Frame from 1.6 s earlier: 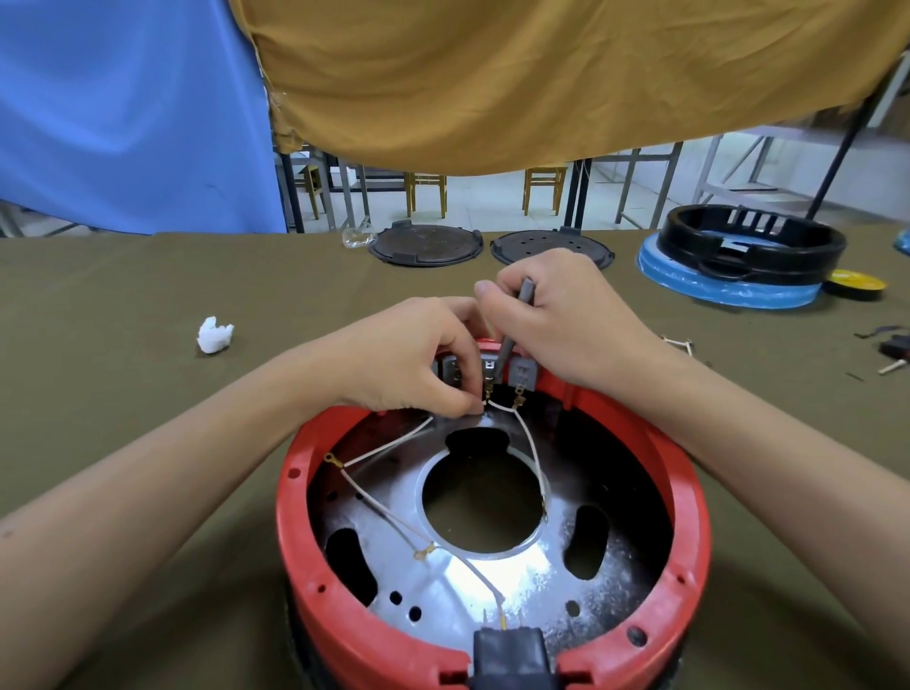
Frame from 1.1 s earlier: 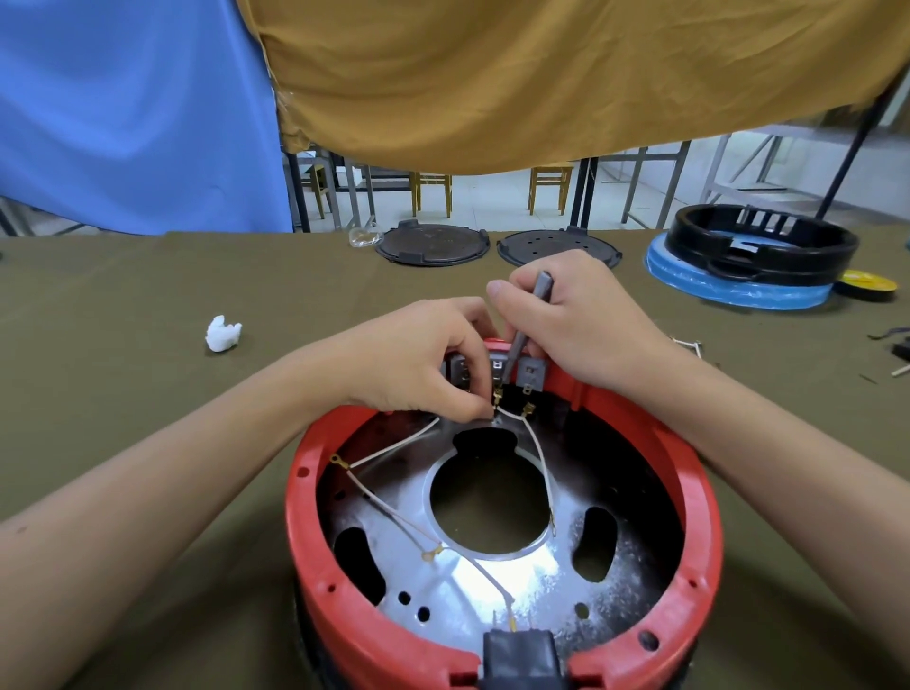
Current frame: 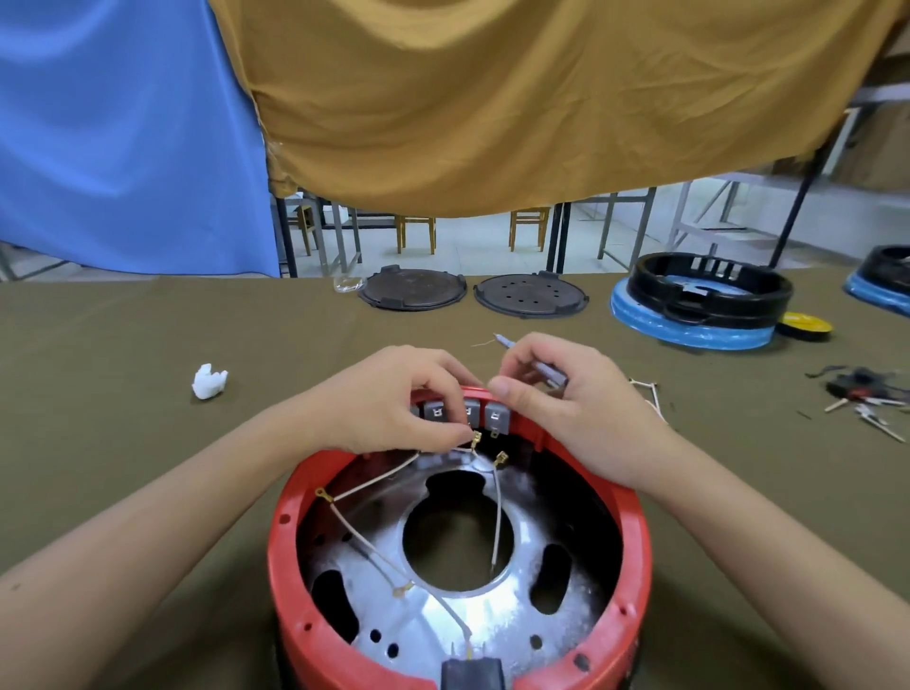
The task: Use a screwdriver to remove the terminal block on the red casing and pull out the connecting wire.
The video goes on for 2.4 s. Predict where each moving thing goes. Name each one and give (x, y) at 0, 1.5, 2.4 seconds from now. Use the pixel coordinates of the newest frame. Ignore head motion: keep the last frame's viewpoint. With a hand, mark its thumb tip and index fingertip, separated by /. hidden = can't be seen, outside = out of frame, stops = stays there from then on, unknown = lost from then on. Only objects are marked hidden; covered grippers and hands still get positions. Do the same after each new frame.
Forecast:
round red appliance casing: (461, 555) (511, 523) (497, 540)
small gray screwdriver: (540, 367) (587, 359) (529, 353)
white wire harness with brass terminals: (405, 519) (548, 472) (548, 472)
left hand: (474, 435)/(470, 436) (394, 421)/(421, 412) (437, 399)/(449, 373)
right hand: (490, 381)/(505, 389) (574, 397)/(547, 369) (510, 363)/(505, 359)

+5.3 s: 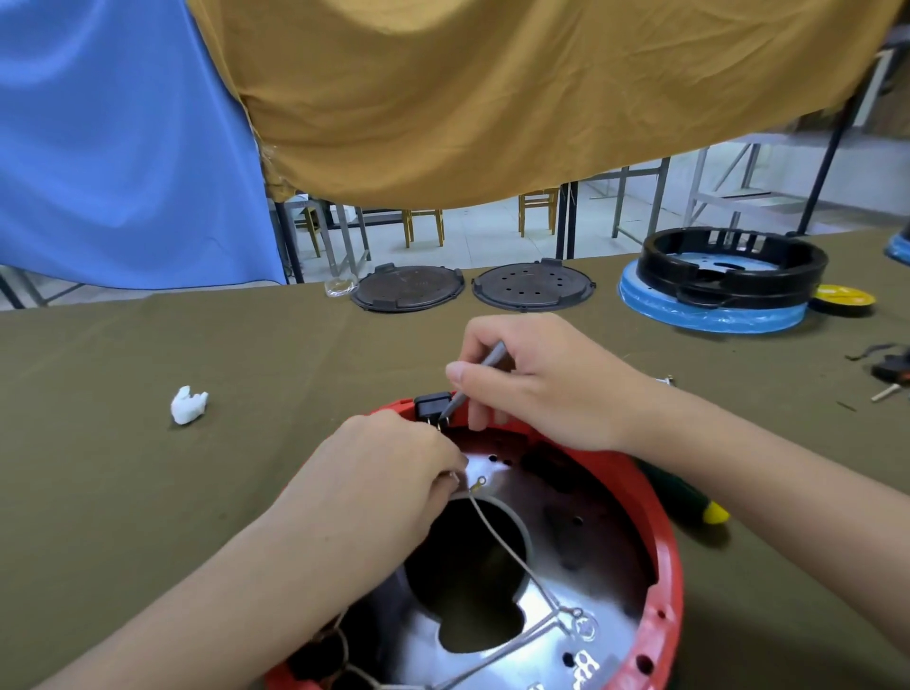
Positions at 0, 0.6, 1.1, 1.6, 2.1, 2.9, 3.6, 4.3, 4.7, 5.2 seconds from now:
white wire harness with brass terminals: (505, 562) (494, 571) (485, 567) (497, 568) (515, 565) (470, 582) (476, 579) (475, 577) stops
left hand: (473, 452)/(474, 445) (463, 465)/(474, 466) (466, 471)/(472, 469) (465, 450)/(452, 440) (491, 481)/(499, 450) (459, 470)/(429, 468) (447, 468)/(444, 489) (455, 470)/(452, 495) (463, 465)/(458, 492) (450, 441)/(457, 473)
right hand: (448, 367)/(471, 392) (438, 368)/(467, 387) (441, 362)/(468, 383) (434, 379)/(465, 396) (433, 372)/(465, 391) (432, 387)/(461, 403) (438, 347)/(465, 380) (436, 353)/(458, 381) (432, 370)/(453, 391) (436, 368)/(456, 388)

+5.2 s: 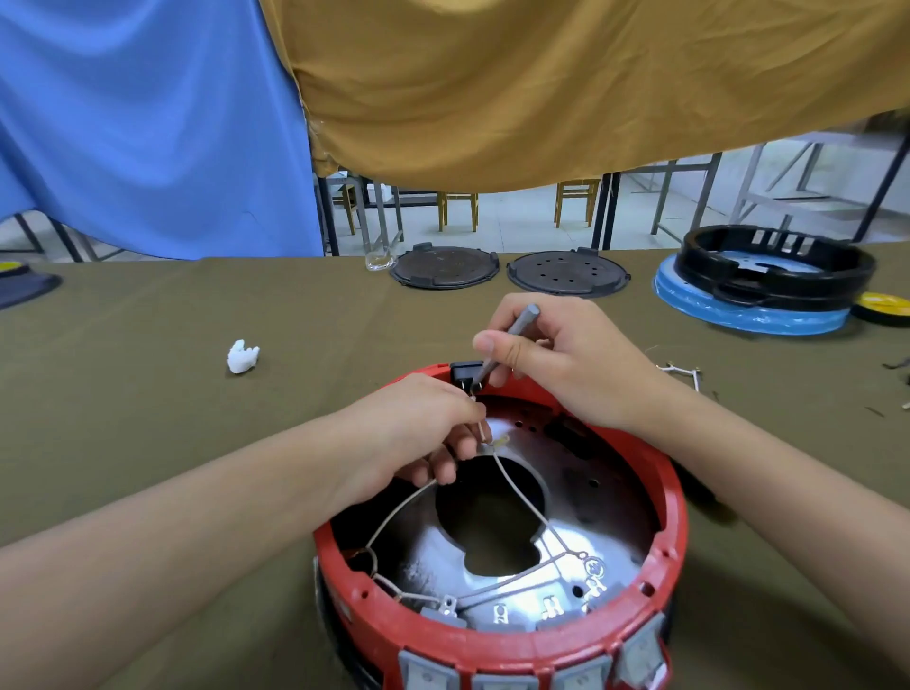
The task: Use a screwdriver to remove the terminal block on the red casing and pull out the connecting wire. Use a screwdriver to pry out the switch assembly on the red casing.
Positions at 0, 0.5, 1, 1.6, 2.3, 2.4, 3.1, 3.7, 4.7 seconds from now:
round red appliance casing: (498, 526) (498, 526) (498, 526) (498, 526) (498, 526) (498, 526) (492, 506) (489, 510) (459, 502)
small gray screwdriver: (505, 344) (514, 334) (518, 333) (571, 287) (592, 299) (600, 289) (775, 348) (703, 352) (624, 421)
white wire harness with brass terminals: (498, 524) (497, 523) (495, 531) (507, 517) (503, 376) (523, 377) (733, 337) (746, 339) (747, 350)
left hand: (482, 405)/(486, 433) (484, 409)/(485, 440) (477, 407)/(482, 411) (490, 364)/(497, 376) (427, 285)/(441, 293) (431, 280)/(451, 290) (417, 376)/(444, 359) (408, 387)/(436, 366) (393, 383)/(417, 357)
right hand: (477, 334)/(493, 355) (490, 310)/(504, 344) (492, 309)/(504, 340) (527, 278)/(514, 315) (535, 350)/(567, 325) (546, 339)/(581, 321) (758, 350)/(755, 342) (676, 365)/(675, 377) (609, 432)/(592, 389)

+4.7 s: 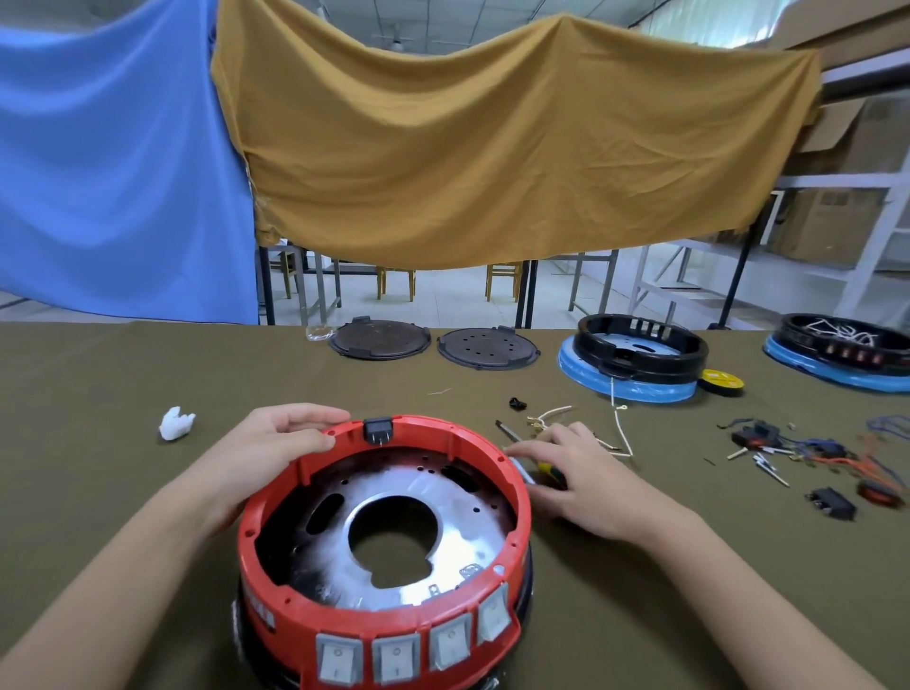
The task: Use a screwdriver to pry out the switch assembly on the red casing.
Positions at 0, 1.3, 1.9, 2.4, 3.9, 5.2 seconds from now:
round red appliance casing: (385, 549) (435, 523) (430, 521) (425, 507) (424, 510) (416, 514)
small gray screwdriver: (523, 474) hidden hidden (554, 489) stops
black terminal socket block: (378, 430) (435, 410) (434, 409) (422, 404) (415, 395) (430, 400)
left hand: (330, 446)/(353, 422) (348, 453)/(368, 427) (371, 426)/(375, 421) (387, 402)/(392, 409) (393, 391)/(397, 410) (439, 416)/(434, 397)
right hand: (513, 484)/(501, 449) (431, 429)/(446, 412) (418, 422)/(428, 411) (414, 391)/(422, 402) (401, 401)/(422, 401) (464, 365)/(451, 378)

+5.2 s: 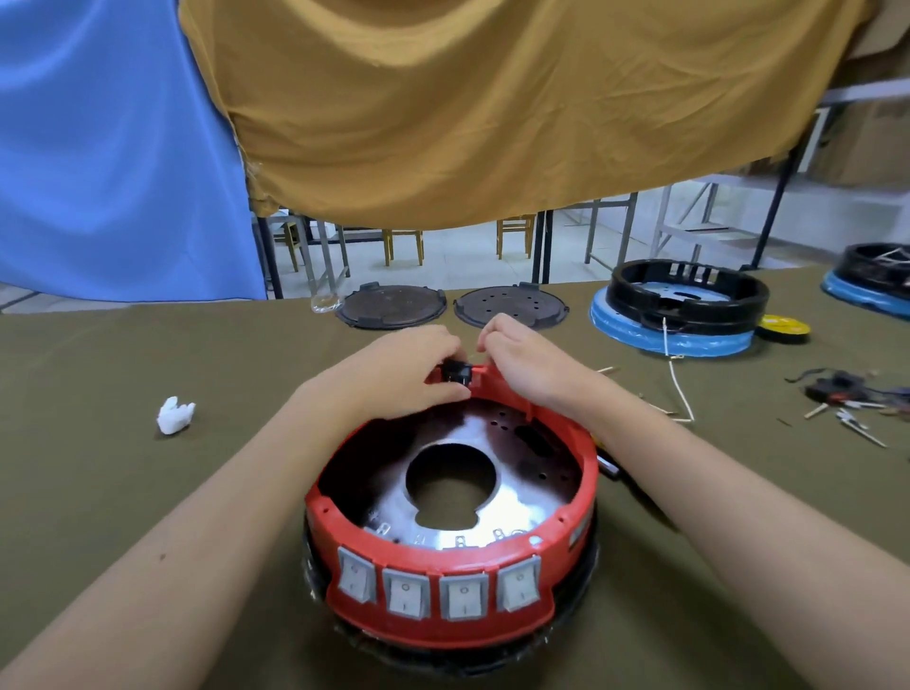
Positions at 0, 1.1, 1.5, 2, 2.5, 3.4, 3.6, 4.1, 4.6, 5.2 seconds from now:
round red appliance casing: (451, 505) (442, 540) (450, 537) (450, 509) (446, 530) (446, 547) (450, 545) (449, 549) stops
small gray screwdriver: (607, 465) (510, 358) (498, 326) (501, 375) (491, 334) hidden hidden hidden hidden hidden
black terminal socket block: (456, 373) (456, 393) (460, 394) (434, 379) (448, 389) (470, 401) stops
left hand: (467, 390)/(459, 368) (442, 405)/(458, 382) (448, 406)/(450, 388) (421, 387)/(425, 378) (448, 404)/(446, 391) (465, 415)/(471, 401) stops
right hand: (492, 329)/(478, 345) (521, 349)/(525, 369) (495, 301)/(490, 320) (485, 364)/(488, 371) (479, 303)/(489, 332) (458, 387)/(453, 408) (465, 369)/(470, 401) (469, 393)/(469, 408) (468, 398)/(465, 411) (466, 392)/(464, 416)

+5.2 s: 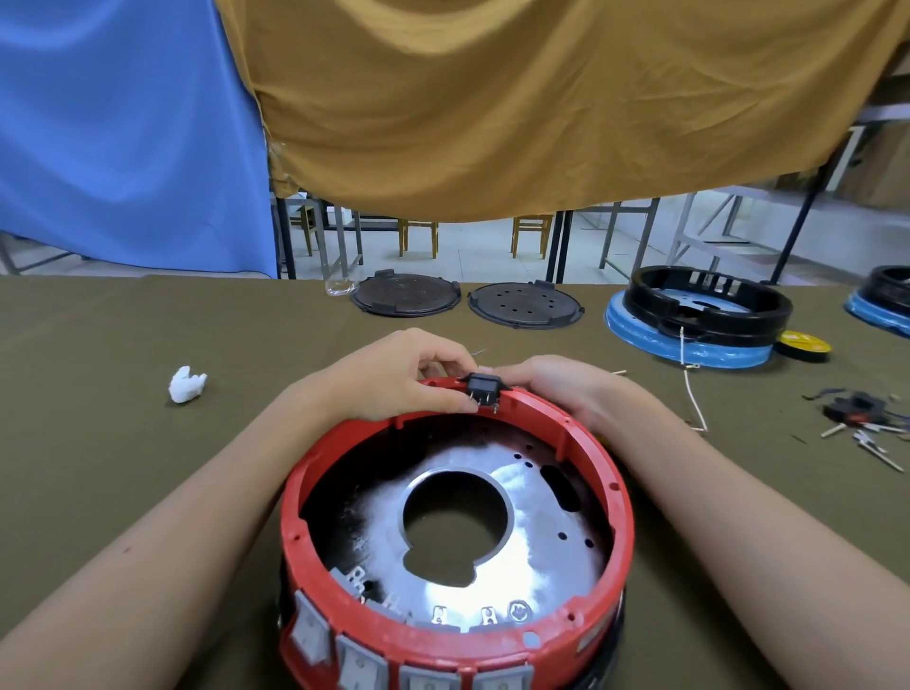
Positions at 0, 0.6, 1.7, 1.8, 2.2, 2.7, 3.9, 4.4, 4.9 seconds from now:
round red appliance casing: (455, 541) (457, 541) (472, 555) (474, 559) (478, 543) (478, 520) (469, 510) (472, 502) (430, 453)
small gray screwdriver: hidden (504, 354) hidden hidden (532, 322) (485, 349) (610, 341) (625, 343) (544, 334)
black terminal socket block: (483, 387) (483, 387) (499, 391) (505, 391) (499, 383) (478, 364) (608, 384) (630, 396) (630, 396)
left hand: (481, 403)/(487, 390) (483, 403)/(486, 389) (495, 390)/(498, 385) (498, 392)/(503, 389) (495, 385)/(491, 384) (447, 385)/(443, 383) (440, 376)/(444, 377) (444, 375)/(444, 374) (383, 350)/(388, 348)
right hand: (477, 383)/(473, 408) (478, 362)/(474, 388) (483, 391)/(475, 395) (483, 397)/(479, 387) (508, 293)/(504, 308) (452, 382)/(478, 380) (583, 370)/(603, 374) (606, 368)/(635, 376) (514, 339)/(541, 363)

